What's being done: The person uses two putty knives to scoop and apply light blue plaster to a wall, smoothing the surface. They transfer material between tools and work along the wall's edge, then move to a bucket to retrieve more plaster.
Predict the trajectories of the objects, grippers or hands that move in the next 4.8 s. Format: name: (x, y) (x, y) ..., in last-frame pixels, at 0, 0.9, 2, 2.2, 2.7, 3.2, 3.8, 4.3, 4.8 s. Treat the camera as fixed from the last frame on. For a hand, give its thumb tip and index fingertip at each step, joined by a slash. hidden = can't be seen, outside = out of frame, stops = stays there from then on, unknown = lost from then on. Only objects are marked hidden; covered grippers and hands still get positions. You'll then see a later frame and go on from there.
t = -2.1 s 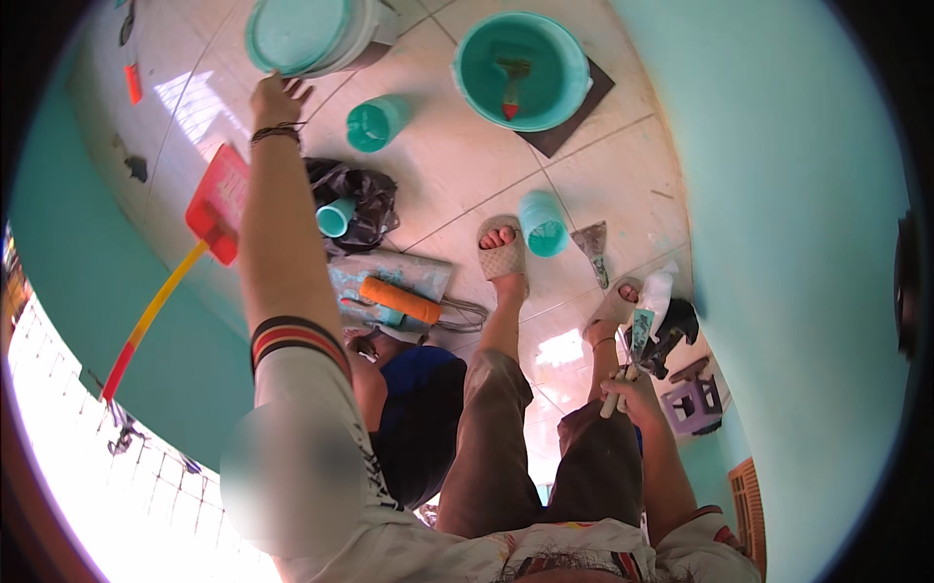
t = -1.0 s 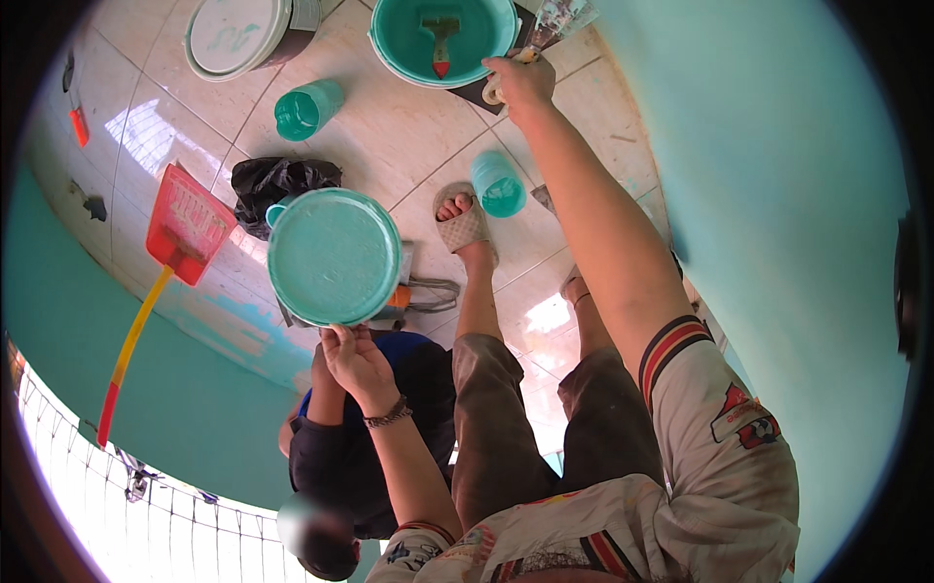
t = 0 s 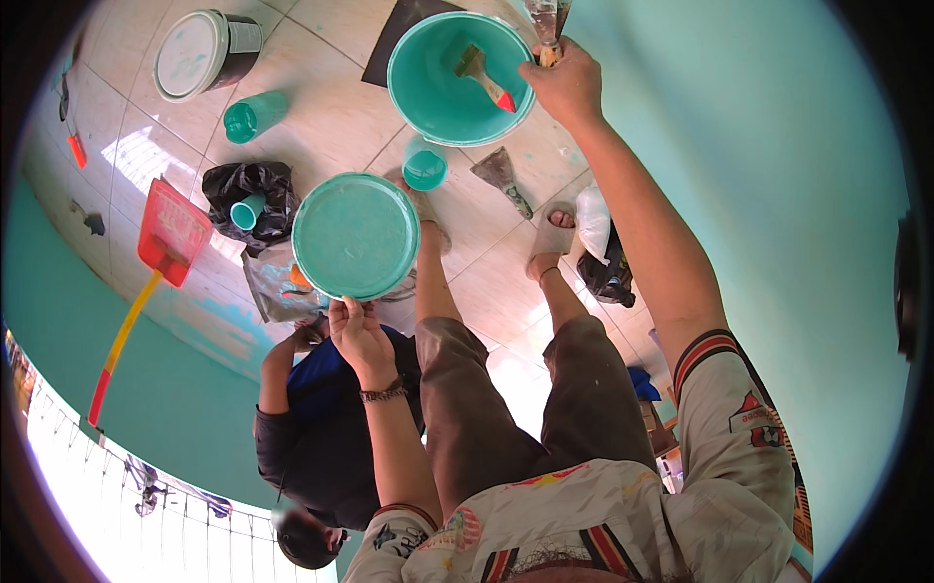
round teal bucket lid: (356, 236) (429, 267) (445, 242) (453, 240) (459, 246) (432, 222) (416, 81) (472, 77) (476, 83)
open paint bucket with teal interior: (461, 79) (513, 129) (512, 131) (517, 137) (517, 137) (516, 100) (555, 139) (567, 157) (569, 156)
pair of putty knives: (549, 29) (583, 77) (584, 154) (568, 169) (573, 175) (576, 120) (622, 159) (634, 180) (620, 193)
paintbrush with red-tipped handle: (483, 77) (524, 128) (502, 136) (504, 137) (504, 137) (507, 108) (549, 141) (561, 155) (565, 155)
left hand: (350, 297)/(344, 287) (422, 321)/(417, 310) (426, 296)/(422, 285) (437, 294)/(433, 284) (438, 292)/(437, 285) (414, 274)/(413, 266) (371, 112)/(374, 109) (429, 78)/(430, 78) (475, 164)/(471, 174)
right hand: (523, 63)/(539, 53) (566, 118)/(573, 108) (554, 168)/(565, 172) (536, 198)/(544, 197) (538, 179)/(545, 178) (540, 140)/(549, 140) (587, 177)/(596, 176) (597, 193)/(607, 194) (587, 206)/(593, 208)

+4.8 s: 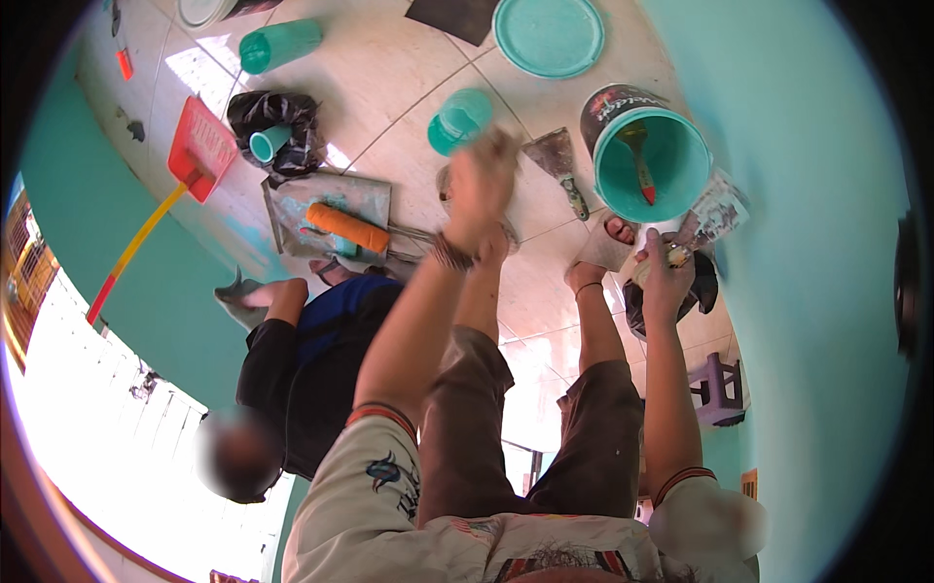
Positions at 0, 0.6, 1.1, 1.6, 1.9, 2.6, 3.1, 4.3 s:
pair of putty knives: (696, 230) (534, 263) (523, 286) (529, 296) (526, 293) (532, 275) (538, 265) (537, 255)
paintbrush with red-tipped handle: (639, 159) (639, 159) (634, 144) (659, 180) (643, 168) (631, 183) (687, 210) (613, 42)
left hand: (515, 140)/(509, 152) (555, 285)/(564, 279) (541, 303)/(543, 304) (548, 314)/(546, 315) (546, 309)/(543, 309) (554, 295)/(551, 294) (567, 292)/(558, 281) (569, 284)/(561, 275)
right hand: (650, 233)/(658, 236) (539, 338)/(562, 276) (630, 181)/(636, 172) (651, 205)/(657, 197) (642, 187)/(646, 168) (646, 199)/(642, 178) (707, 256)/(693, 250) (637, 68)/(651, 62)

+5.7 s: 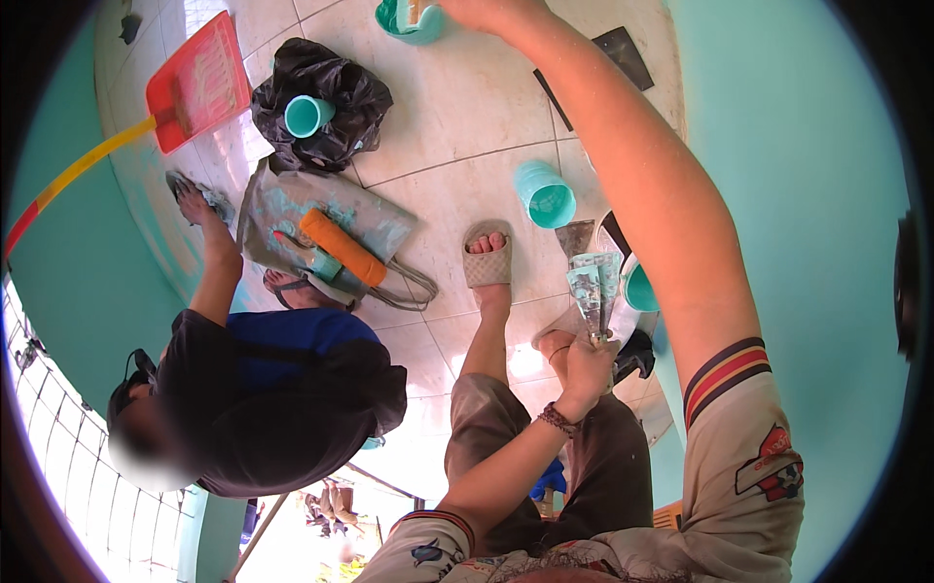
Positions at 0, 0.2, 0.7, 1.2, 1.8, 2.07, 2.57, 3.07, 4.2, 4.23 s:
round teal bucket lid: (610, 147) (610, 147) (610, 147) (610, 147) (610, 147) (610, 147) (606, 131) (638, 162) (552, 352) (540, 343)
pair of putty knives: (595, 303) (600, 302) (607, 302) (610, 304) (569, 305) (571, 304) (579, 302) (568, 307) (505, 356) (499, 355)
left hand: (616, 342)/(611, 334) (621, 343)/(615, 337) (626, 344)/(621, 338) (626, 347)/(615, 341) (600, 344)/(590, 340) (598, 345)/(589, 342) (606, 343)/(598, 343) (604, 334)/(593, 335) (524, 380)/(520, 369) (518, 380)/(514, 369)
right hand: outside outside (428, 0)/(434, 3) outside (658, 165)/(658, 171) (647, 145)/(640, 154) (647, 133)/(637, 138) (682, 154)/(669, 150) (615, 347)/(603, 344) (607, 335)/(599, 329)

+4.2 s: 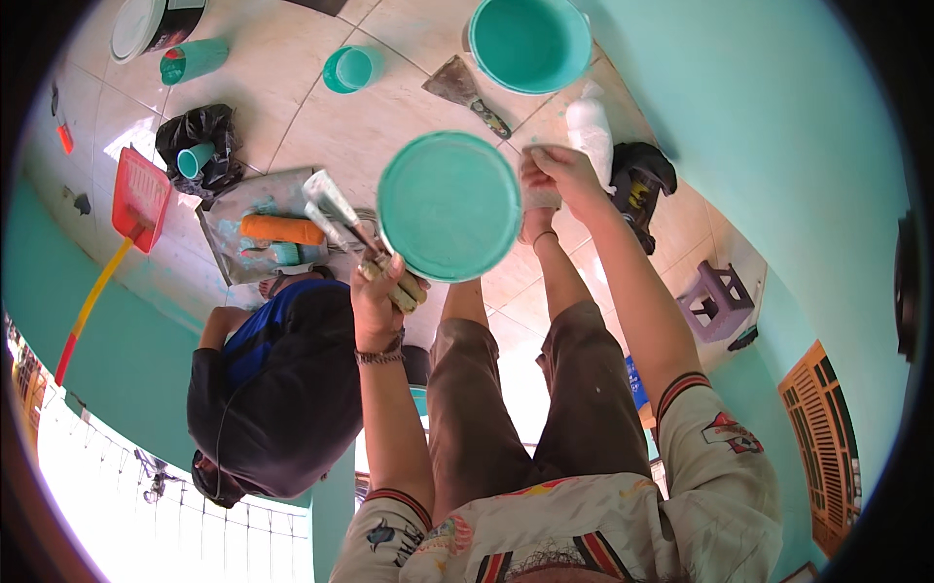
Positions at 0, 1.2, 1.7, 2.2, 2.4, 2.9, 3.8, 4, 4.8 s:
round teal bucket lid: (450, 206) (410, 208) (417, 195) (420, 193) (419, 192) (422, 189) stops
pair of putty knives: (356, 238) (376, 252) (379, 241) (383, 238) (383, 237) (385, 231) stops
teal paint-coated plastic cup: (352, 69) (525, 104) (598, 87) (623, 95) (618, 100) (612, 97) (611, 99) (607, 100) (618, 101)
left hand: (395, 254)/(399, 245) (418, 238)/(408, 239) (425, 229)/(412, 231) (428, 227)/(409, 225) (427, 227)/(410, 226) (429, 220)/(414, 223) (433, 220)/(420, 222) stops
right hand: (532, 154)/(523, 153) (519, 135)/(550, 77) (601, 120)/(624, 74) (607, 125)/(646, 85) (606, 130)/(642, 88) (614, 130)/(638, 85) (615, 130)/(636, 86) (604, 132)/(635, 85) (624, 134)/(644, 89)

